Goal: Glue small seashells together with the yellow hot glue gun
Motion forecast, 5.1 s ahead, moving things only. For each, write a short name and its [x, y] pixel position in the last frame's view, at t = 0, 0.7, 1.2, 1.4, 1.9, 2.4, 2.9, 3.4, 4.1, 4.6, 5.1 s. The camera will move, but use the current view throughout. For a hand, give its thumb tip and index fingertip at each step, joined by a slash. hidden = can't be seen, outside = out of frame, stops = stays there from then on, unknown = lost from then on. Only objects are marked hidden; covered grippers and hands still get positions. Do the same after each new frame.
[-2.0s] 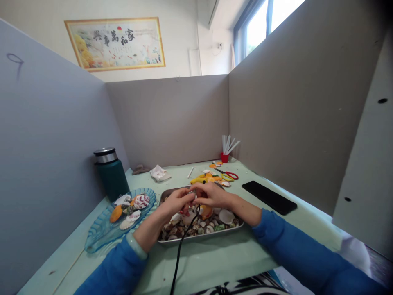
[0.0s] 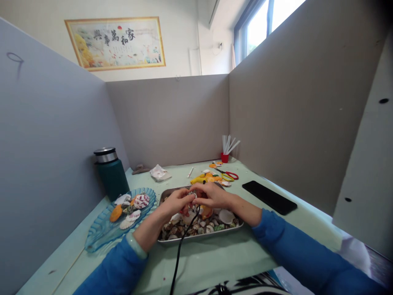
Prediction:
left hand: [197, 195]/[195, 200] [198, 195]/[196, 199] [197, 195]/[196, 199] [196, 194]/[196, 198] [195, 194]/[196, 194] [196, 195]/[196, 196] [195, 195]/[197, 196] [196, 195]/[198, 195] [195, 195]/[197, 192] [194, 197]/[196, 196] [194, 196]/[195, 196]

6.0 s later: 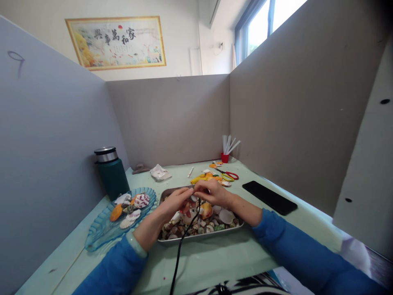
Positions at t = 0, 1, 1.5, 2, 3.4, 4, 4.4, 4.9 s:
left hand: [194, 189]/[196, 195] [194, 190]/[198, 191] [194, 193]/[198, 193] [194, 194]/[198, 194] [194, 195]/[197, 199] stops
right hand: [196, 195]/[197, 194] [195, 194]/[196, 190] [195, 196]/[189, 187] [194, 198]/[189, 189] stops

